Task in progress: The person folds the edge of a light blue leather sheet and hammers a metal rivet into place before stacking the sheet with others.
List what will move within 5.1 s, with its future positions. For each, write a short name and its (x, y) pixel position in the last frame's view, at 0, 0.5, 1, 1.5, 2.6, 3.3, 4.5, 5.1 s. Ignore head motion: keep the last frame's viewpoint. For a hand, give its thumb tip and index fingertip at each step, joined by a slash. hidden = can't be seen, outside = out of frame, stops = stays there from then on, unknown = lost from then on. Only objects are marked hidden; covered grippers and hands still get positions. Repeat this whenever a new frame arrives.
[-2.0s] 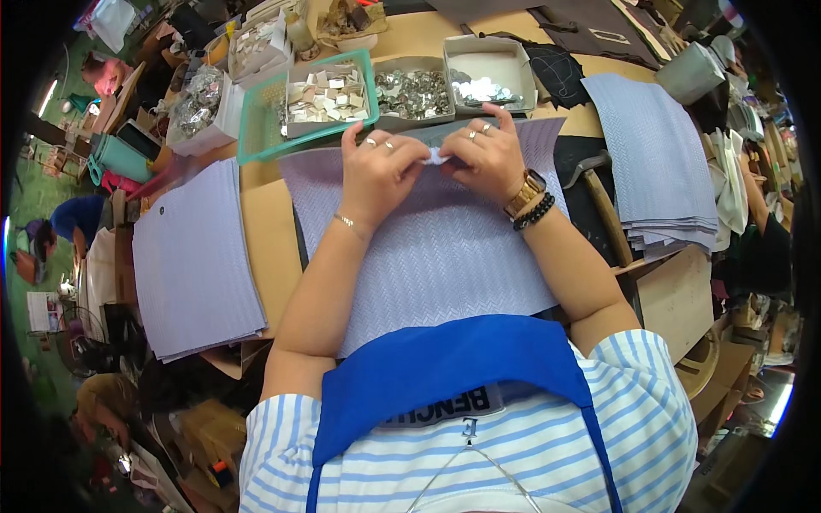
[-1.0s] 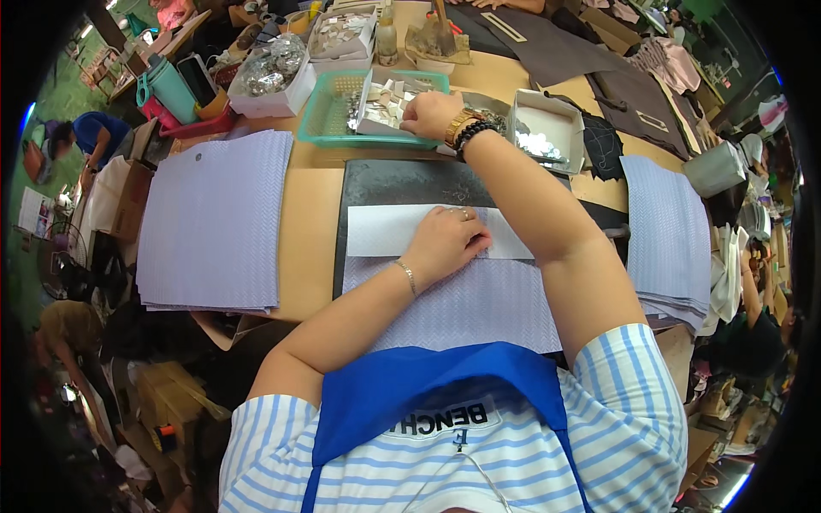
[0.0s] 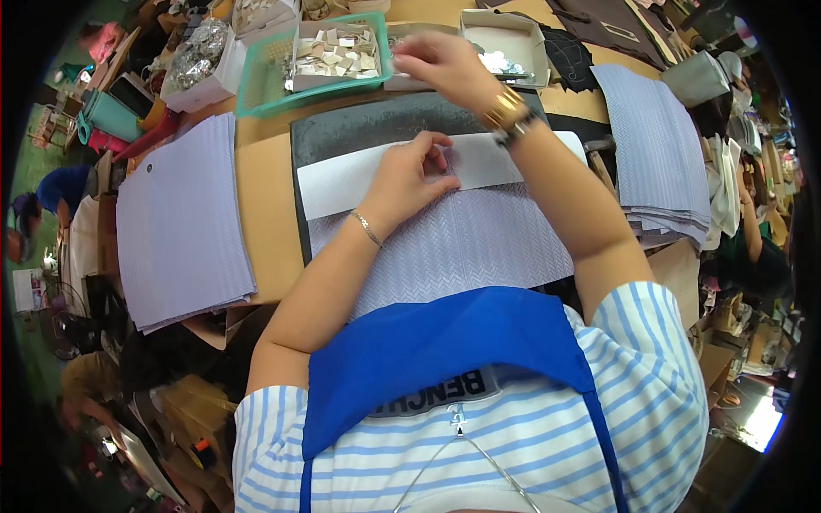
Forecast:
light blue woven leather sheet: (443, 231) (446, 230) (447, 231) (453, 225) (459, 223) (448, 230) stops
wooden-handled hammer: (600, 167) (600, 167) (600, 167) (600, 167) (600, 167) (600, 167) (533, 183) (520, 182)
thin metal washer: hidden hidden hidden hidden (507, 54) (449, 167) (457, 167) (456, 168)
left hand: (455, 183)/(450, 148) (448, 167)/(444, 138) (447, 166)/(443, 140) (437, 167)/(438, 150) (455, 172)/(453, 167) (443, 175)/(446, 151) (447, 173)/(443, 167) (447, 173)/(444, 167)
right hand: (396, 60)/(392, 52) (463, 161)/(461, 158) (460, 165)/(466, 157) (462, 167)/(463, 161) (506, 50)/(503, 48) (463, 179)/(458, 168) (534, 221)/(541, 172) (526, 216)/(530, 165)

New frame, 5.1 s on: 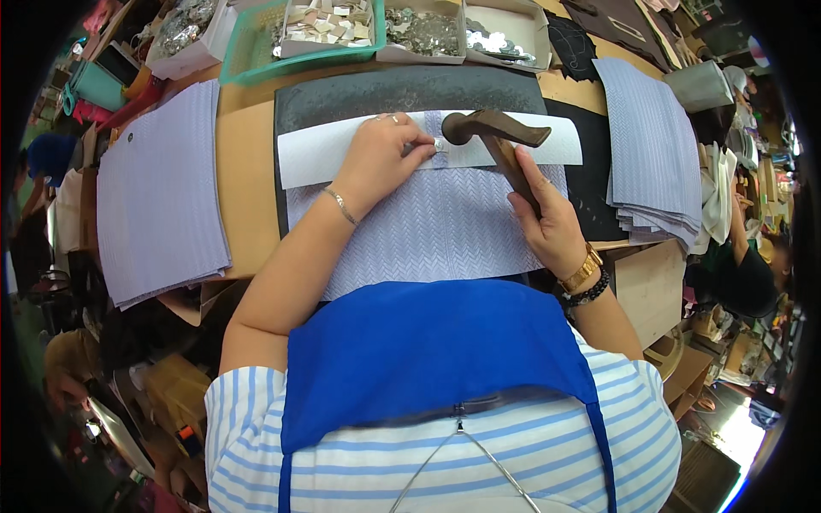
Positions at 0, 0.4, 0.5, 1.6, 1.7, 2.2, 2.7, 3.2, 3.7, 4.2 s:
light blue woven leather sheet: (430, 212) (430, 214) (427, 216) (420, 170) (401, 168) (169, 176) (155, 204) (157, 193) stops
light blue woven leather sheet: (652, 137) (652, 137) (652, 137) (652, 137) (652, 137) (652, 137) (639, 149) (367, 217) (434, 163) (424, 177)
wooden-handled hammer: (507, 160) (488, 151) (462, 148) (591, 166) (591, 166) (591, 166) (591, 166) (591, 166) (591, 166) (602, 160)
round metal snap rivet: hidden hidden hidden (408, 74) (403, 66) (133, 124) (107, 172) (111, 156) (118, 133) (118, 133)
left hand: (430, 150)/(427, 143) (440, 164)/(427, 95) (443, 166)/(418, 79) (314, 168)/(312, 148) (293, 152)/(292, 128) (106, 197)/(71, 197) (208, 223)/(174, 191) (307, 131)/(352, 118) (302, 205)/(296, 176) (307, 235)/(302, 212)
right hand: (511, 198)/(518, 145) (510, 186)/(488, 133) (502, 185)/(466, 134) (621, 152)/(631, 140) (633, 154)/(653, 140) (635, 158)/(656, 143) (634, 123)/(643, 106) (536, 172)/(525, 145) (552, 174)/(573, 143) (599, 159)/(608, 135)

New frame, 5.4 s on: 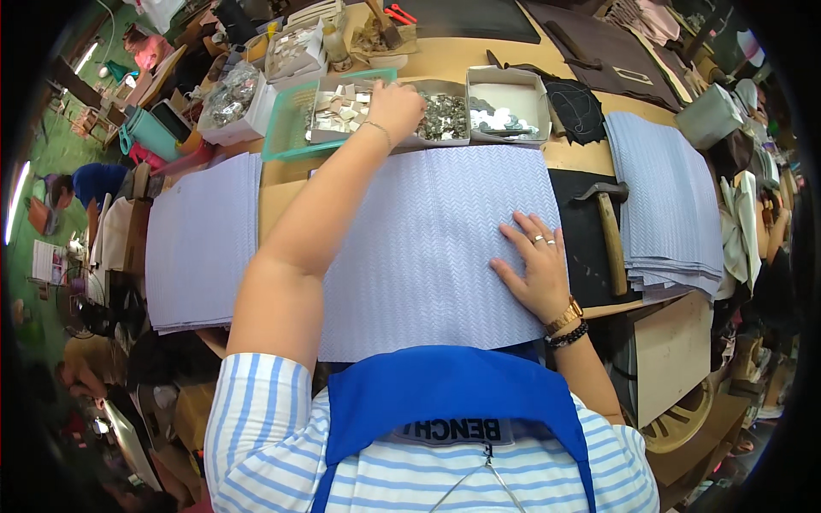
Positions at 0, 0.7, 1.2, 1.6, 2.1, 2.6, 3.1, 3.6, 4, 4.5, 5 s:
round metal snap rivet: hidden (443, 168) (454, 241) (479, 233) (474, 226) (462, 212) (441, 196) (437, 158) (434, 163) (429, 164) hidden
left hand: (422, 111)/(421, 110) (433, 164)/(434, 168) (443, 233)/(456, 232) (431, 174)/(434, 165) (416, 167)/(418, 150) (451, 221)/(458, 208) (436, 196)/(441, 191) (415, 173)/(409, 153) (420, 158)/(418, 149) (419, 155)/(422, 147) (423, 172)/(425, 159)
right hand: (496, 263)/(507, 229) (491, 257)/(496, 227) (464, 253)/(461, 232) (477, 244)/(475, 226) (475, 236)/(474, 218) (465, 222)/(468, 209) (445, 206)/(444, 191) (439, 163)/(442, 155) (437, 167)/(439, 157) (434, 169)/(433, 161) (441, 167)/(441, 149)

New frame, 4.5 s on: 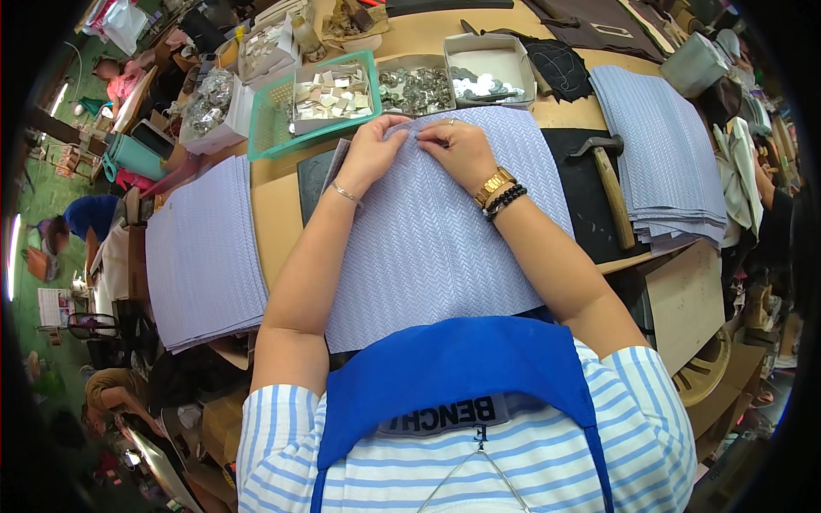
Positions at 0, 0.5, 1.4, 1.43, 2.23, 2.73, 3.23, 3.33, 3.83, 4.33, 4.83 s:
light blue woven leather sheet: (439, 224) (436, 225) (437, 262) (437, 263) (439, 256) (428, 264) (441, 264) (438, 264) (439, 261) stops
small cardboard square: hidden hidden hidden hidden hidden hidden (432, 174) (443, 195) (442, 205) stops
left hand: (407, 131)/(408, 123) (413, 147)/(413, 134) (420, 203)/(423, 206) (420, 205)/(423, 208) (440, 213)/(436, 209) (444, 211)/(437, 211) (445, 214)/(433, 180) (443, 210)/(432, 178) (433, 204)/(436, 193) (432, 205)/(425, 184) (432, 210)/(429, 206)
right hand: (424, 143)/(421, 134) (431, 139)/(428, 122) (445, 201)/(448, 203) (445, 203)/(448, 205) (428, 152)/(432, 144) (348, 107)/(348, 104) (436, 170)/(436, 166) (449, 194)/(450, 192) (447, 202)/(449, 191) (448, 202)/(454, 193) (450, 151)/(451, 141)

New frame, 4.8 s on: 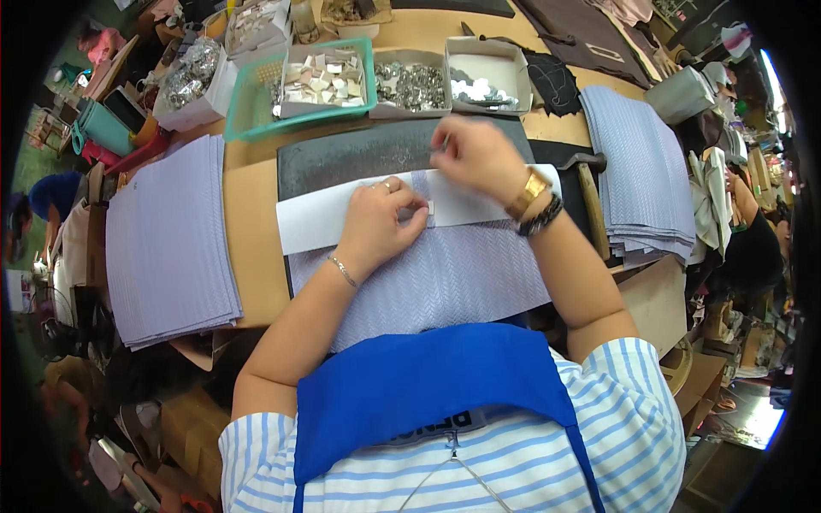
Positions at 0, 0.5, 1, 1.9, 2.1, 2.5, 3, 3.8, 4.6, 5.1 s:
wooden-handled hammer: (591, 201) (591, 201) (591, 201) (591, 201) (591, 192) (591, 192) (589, 193) (524, 228) (484, 226) (465, 213)
thin metal washer: hidden hidden (487, 78) (425, 207) stops
left hand: (420, 209)/(417, 205) (427, 208)/(421, 207) (429, 208)/(423, 205) (424, 219)/(421, 199) (428, 214)/(427, 205) (426, 210)/(423, 202) (424, 202)/(421, 199) (422, 210)/(420, 205) (420, 210)/(416, 205) (431, 222)/(411, 159)
right hand: (443, 151)/(445, 141) (466, 89)/(470, 84) (485, 75)/(484, 73) (505, 159)/(498, 151) (577, 186)/(587, 168) (588, 202)/(600, 183) (587, 202)/(600, 183) (522, 257)/(519, 223) (493, 257)/(493, 209) (495, 247)/(467, 205)

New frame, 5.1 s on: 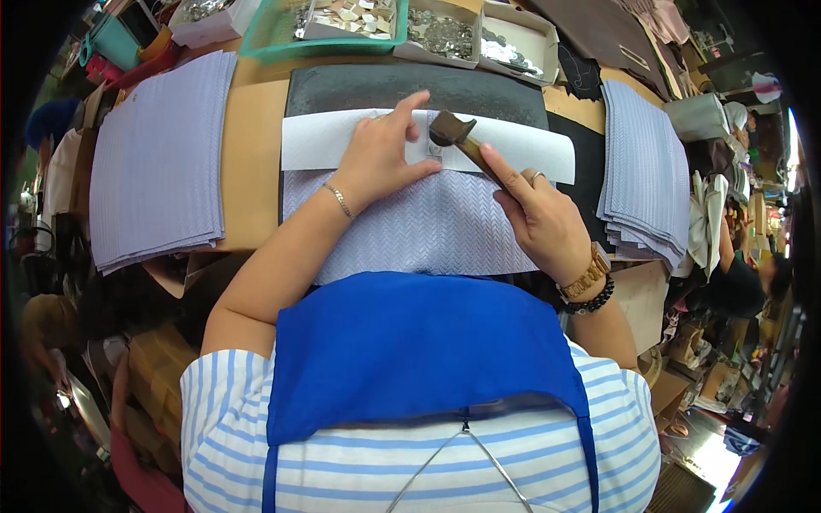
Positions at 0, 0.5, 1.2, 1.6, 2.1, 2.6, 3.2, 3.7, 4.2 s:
light blue woven leather sheet: (426, 203) (424, 203) (420, 183) (410, 166) (166, 165) (153, 156) stops
light blue woven leather sheet: (647, 160) (647, 160) (647, 160) (647, 160) (647, 160) (603, 132) (413, 160) (424, 164) (424, 164)
wooden-handled hammer: (477, 156) (477, 162) (591, 172) (585, 186) (585, 186) (585, 186) (585, 186) (582, 173) (593, 186)
round metal snap rivet: hidden hidden (444, 94) (432, 71) (152, 96) (139, 94) stops
left hand: (436, 165)/(428, 98) (437, 168)/(423, 81) (297, 133)/(289, 97) (311, 134)/(299, 117) (97, 156)/(64, 154) (182, 119)/(192, 106) (307, 146)/(299, 119) (370, 25)/(369, 9) (425, 31)/(417, 27)
right hand: (501, 197)/(482, 147) (498, 198)/(486, 147) (587, 192)/(600, 164) (626, 170)/(644, 161) (624, 173)/(644, 164) (615, 155)/(600, 148) (481, 173)/(486, 144) (576, 186)/(579, 173) unknown

